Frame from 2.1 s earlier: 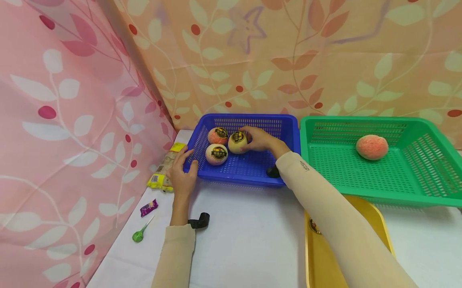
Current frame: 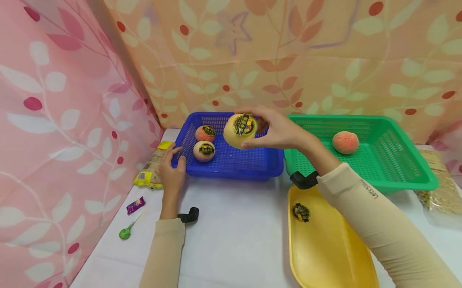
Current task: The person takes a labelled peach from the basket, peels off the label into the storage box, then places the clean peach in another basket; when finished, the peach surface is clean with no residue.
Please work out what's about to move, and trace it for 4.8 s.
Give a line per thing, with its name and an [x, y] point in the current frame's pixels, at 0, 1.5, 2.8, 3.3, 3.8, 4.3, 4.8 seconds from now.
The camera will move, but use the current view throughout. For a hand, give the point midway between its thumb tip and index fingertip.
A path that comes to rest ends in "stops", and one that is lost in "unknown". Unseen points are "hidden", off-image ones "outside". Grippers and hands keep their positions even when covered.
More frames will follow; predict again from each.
yellow peach: [240, 131] [238, 206] [248, 209] stops
black and gold label: [244, 125] [237, 203] [249, 204] [249, 204] [250, 206] [252, 209] [294, 202]
right hand: [237, 130] [234, 208] [245, 209] [247, 209] [246, 204] [252, 203] [291, 198]

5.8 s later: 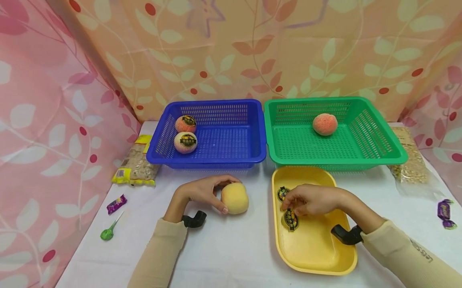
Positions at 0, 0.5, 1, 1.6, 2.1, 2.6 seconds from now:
yellow peach: [235, 198] [235, 199] [235, 202] [236, 189] [264, 145] [297, 114]
left hand: [234, 200] [233, 199] [233, 202] [236, 190] [263, 145] [297, 112]
right hand: [289, 214] [289, 214] [320, 174] [385, 139] [379, 140] [381, 142]

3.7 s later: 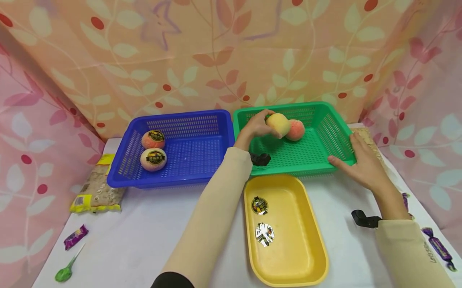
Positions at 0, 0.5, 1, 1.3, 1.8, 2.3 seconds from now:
left hand: [278, 124] [274, 130] [276, 130] [276, 130] [276, 122] [276, 100]

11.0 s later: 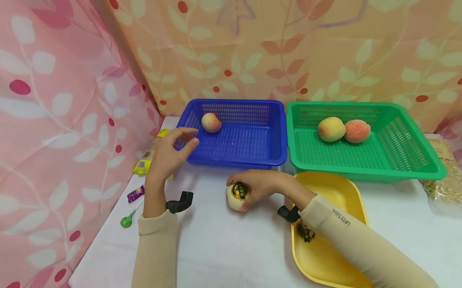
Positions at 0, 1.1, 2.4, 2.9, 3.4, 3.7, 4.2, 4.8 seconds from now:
black and gold label: [240, 190] [248, 194] [252, 197] [294, 187] [325, 192] [325, 202] stops
left hand: [198, 138] [239, 198] [244, 202] stops
right hand: [234, 198] [243, 191] [256, 195] [298, 184] [326, 187] [325, 200] stops

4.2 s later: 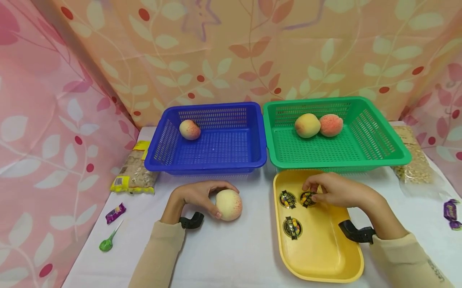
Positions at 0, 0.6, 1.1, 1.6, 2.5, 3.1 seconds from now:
pale cream peach: [229, 206] [229, 204] [229, 206] [230, 207] [246, 167] [289, 118]
right hand: [307, 198] [307, 196] [313, 194] [330, 170] [380, 138] [384, 138]

